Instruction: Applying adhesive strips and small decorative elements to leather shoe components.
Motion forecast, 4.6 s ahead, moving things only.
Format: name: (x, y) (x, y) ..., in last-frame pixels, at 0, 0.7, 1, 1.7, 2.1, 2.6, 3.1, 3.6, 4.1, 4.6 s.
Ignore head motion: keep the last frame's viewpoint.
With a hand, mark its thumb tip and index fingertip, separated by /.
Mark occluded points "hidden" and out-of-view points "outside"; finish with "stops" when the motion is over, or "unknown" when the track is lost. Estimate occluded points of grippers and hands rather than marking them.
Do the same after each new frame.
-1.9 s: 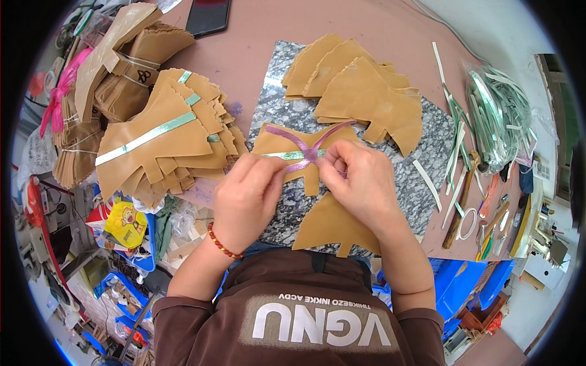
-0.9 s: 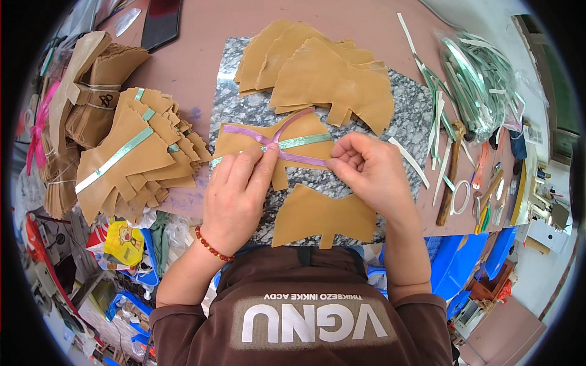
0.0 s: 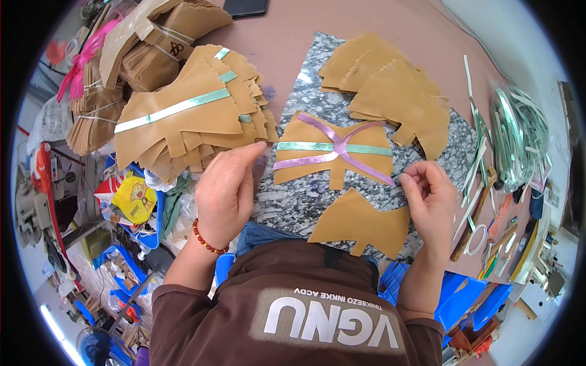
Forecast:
purple knotted strap ornament: (340, 147) (325, 154) (326, 155) (329, 157) (339, 148) (336, 163) (439, 205) (477, 69) (456, 68) (456, 68)
tan leather piece with green stripe: (335, 154) (335, 154) (335, 154) (335, 154) (335, 154) (329, 149) (348, 143) (341, 141) (154, 95) (161, 99)
metallic green adhesive strip: (446, 191) (446, 191) (446, 191) (446, 191) (446, 191) (446, 191) (446, 191) (446, 191) (446, 191) (438, 202)
left hand: (247, 165)/(260, 146) (278, 170)/(277, 143) (279, 173)/(276, 146) (259, 160)/(264, 138) (287, 161)/(308, 141) (296, 166)/(313, 145) (304, 145)/(321, 122) (320, 138)/(321, 126) (120, 85)/(119, 71) (358, 265)/(368, 260)
right hand: (404, 178)/(411, 177) (331, 137)/(336, 127) (331, 137)/(336, 132) (332, 136)/(337, 132) (377, 115)/(371, 109) (348, 165)/(357, 157) (450, 197)/(456, 189) (489, 75)/(488, 67) (454, 192)/(455, 186) (428, 223)/(440, 214)

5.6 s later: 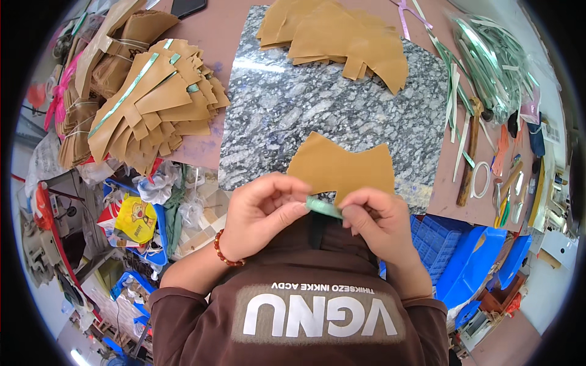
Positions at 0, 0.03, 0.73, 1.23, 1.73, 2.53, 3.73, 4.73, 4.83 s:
metallic green adhesive strip: (324, 208) (326, 203) (335, 185) (337, 190) (317, 213) (324, 226) (406, 216) (334, 179) (325, 175)
left hand: (308, 220)/(316, 210) (308, 215)/(316, 203) (331, 194)/(330, 188) (327, 199)/(330, 192) (322, 189)/(328, 191) (329, 179)/(332, 184) (357, 263)/(357, 257) (281, 207)/(278, 194) (285, 202)/(287, 188)
right hand: (338, 214)/(334, 214) (340, 209)/(336, 208) (350, 194)/(348, 181) (338, 194)/(345, 186) (334, 194)/(340, 191) (328, 196)/(337, 193) (401, 192)/(382, 199) (352, 181)/(353, 173) (341, 177)/(344, 173)

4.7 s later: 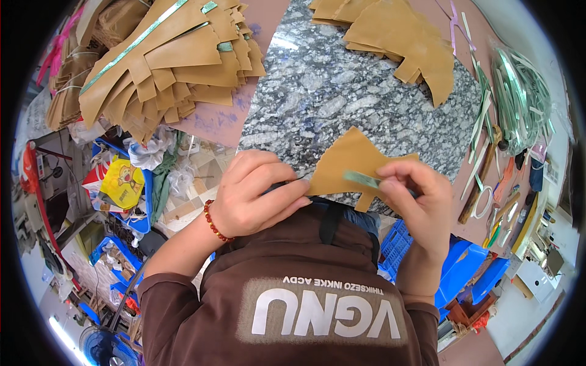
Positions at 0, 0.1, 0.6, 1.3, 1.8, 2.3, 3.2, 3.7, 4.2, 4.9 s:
tan leather shoe piece: (357, 165) (357, 165) (357, 165) (357, 165) (357, 165) (357, 165) (365, 170) (375, 174) (380, 178) (387, 180)
metallic green adhesive strip: (366, 180) (357, 174) (347, 168) (380, 175) (388, 176) (386, 177) (398, 181) (404, 183) (401, 181) (406, 183)
left hand: (300, 198)/(303, 185) (303, 193)/(312, 179) (303, 193)/(311, 177) (295, 165)/(311, 160) (290, 156)/(305, 154) (289, 155)/(305, 154) (344, 157)/(364, 136) (367, 173)/(391, 148) (370, 174)/(385, 161) (375, 165)/(384, 163)
right hand: (381, 184)/(383, 176) (370, 178)/(373, 174) (356, 170)/(361, 168) (413, 184)/(416, 184) (407, 179)/(411, 176) (407, 178)/(418, 172) (438, 181)/(444, 183) (402, 172)/(420, 149) (395, 176)/(406, 159) (378, 196)/(403, 167)

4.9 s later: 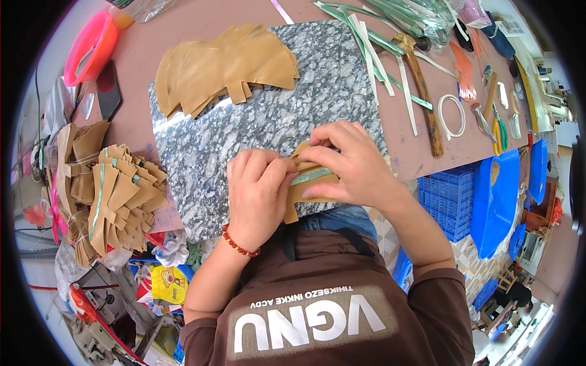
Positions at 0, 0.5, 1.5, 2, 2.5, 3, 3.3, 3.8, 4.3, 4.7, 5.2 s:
tan leather shoe piece: (302, 181) (292, 185) (285, 262) (117, 181) (111, 188) (110, 197) stops
metallic green adhesive strip: (309, 176) hidden hidden (116, 175) (109, 174) (107, 196) stops
tan leather shoe piece: hidden (318, 188) (276, 201) (278, 182) stops
metallic green adhesive strip: hidden hidden hidden hidden hidden hidden hidden (333, 91) (326, 87) (305, 125) (275, 182)
metallic green adhesive strip: hidden hidden hidden hidden hidden hidden hidden (332, 86) (322, 84) (357, 98) (346, 95)
left hand: (289, 174)/(289, 169) (286, 202)/(286, 199) (284, 277)/(282, 283) (103, 182)/(94, 171) (109, 199)/(99, 183) (275, 210)/(279, 199) (273, 205)/(277, 195) (261, 204)/(260, 194) (263, 184)/(264, 162) (299, 109)/(321, 71) (198, 210)/(193, 210)
right hand: (307, 198)/(309, 160) (309, 215)/(306, 166) (300, 175)/(315, 164) (316, 153)/(323, 136) (388, 91)/(390, 87) (371, 45)/(376, 44) (371, 45)/(377, 42) (349, 105)/(347, 93) (337, 93)/(343, 89) (450, 68)/(458, 64) (276, 182)/(279, 179)

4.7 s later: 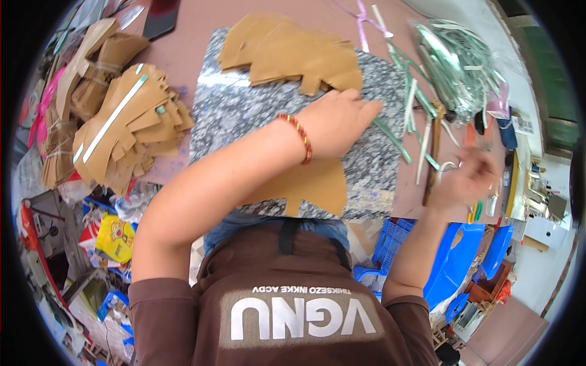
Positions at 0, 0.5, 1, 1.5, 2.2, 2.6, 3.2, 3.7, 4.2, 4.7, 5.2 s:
metallic green adhesive strip: (341, 140) (298, 178) (278, 176) (287, 180) (291, 176) (288, 176) (294, 178) (313, 181) stops
left hand: (343, 125)/(376, 104) (219, 173)/(216, 171) (246, 205)/(244, 199) (248, 205)/(255, 189) (233, 193)/(237, 181) (232, 191)/(235, 181) (234, 190)/(239, 177) (295, 180)/(313, 151) (295, 182)/(312, 159) (296, 183)/(312, 164) (297, 185)/(312, 165)
right hand: (470, 148)/(477, 148) (305, 178)/(309, 176) (279, 175)/(288, 177) (312, 182)/(318, 181) (343, 184)/(347, 180) (342, 182)/(351, 174) (365, 183)/(375, 176) (357, 170)/(365, 170) (358, 174)/(364, 172) (357, 170)/(360, 164) (341, 185)/(343, 178)

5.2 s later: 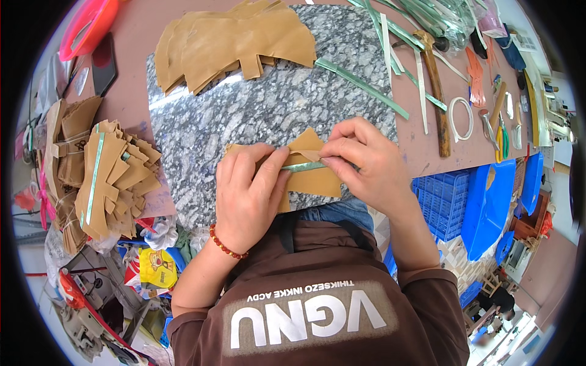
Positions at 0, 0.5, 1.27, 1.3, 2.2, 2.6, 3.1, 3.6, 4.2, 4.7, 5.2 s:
tan leather shoe piece: (295, 172) (296, 167) (99, 189) stops
metallic green adhesive strip: (300, 167) (208, 173) (94, 187) stops
metallic green adhesive strip: (364, 86) (351, 78) (332, 67) (333, 67) (398, 89) (259, 179) (256, 178) (280, 174) (275, 170) (278, 170) (301, 166)
left hand: (281, 176)/(285, 152) (290, 178)/(291, 176) (198, 170)/(194, 156) (221, 175)/(220, 163) (222, 103)/(230, 57) (202, 202)/(199, 191) (219, 213)/(219, 206) (232, 210)/(233, 196) (217, 202)/(222, 194) (216, 201)/(221, 194) (273, 171)/(273, 142)
right hand: (329, 162)/(327, 153) (337, 210)/(327, 156) (349, 76)/(354, 69) (348, 78)/(353, 71) (399, 104)/(399, 97) (259, 178)/(268, 174) (254, 176)/(264, 174) (312, 162)/(319, 159) (331, 156)/(333, 148) (351, 146)/(356, 133) (357, 149)/(365, 142)

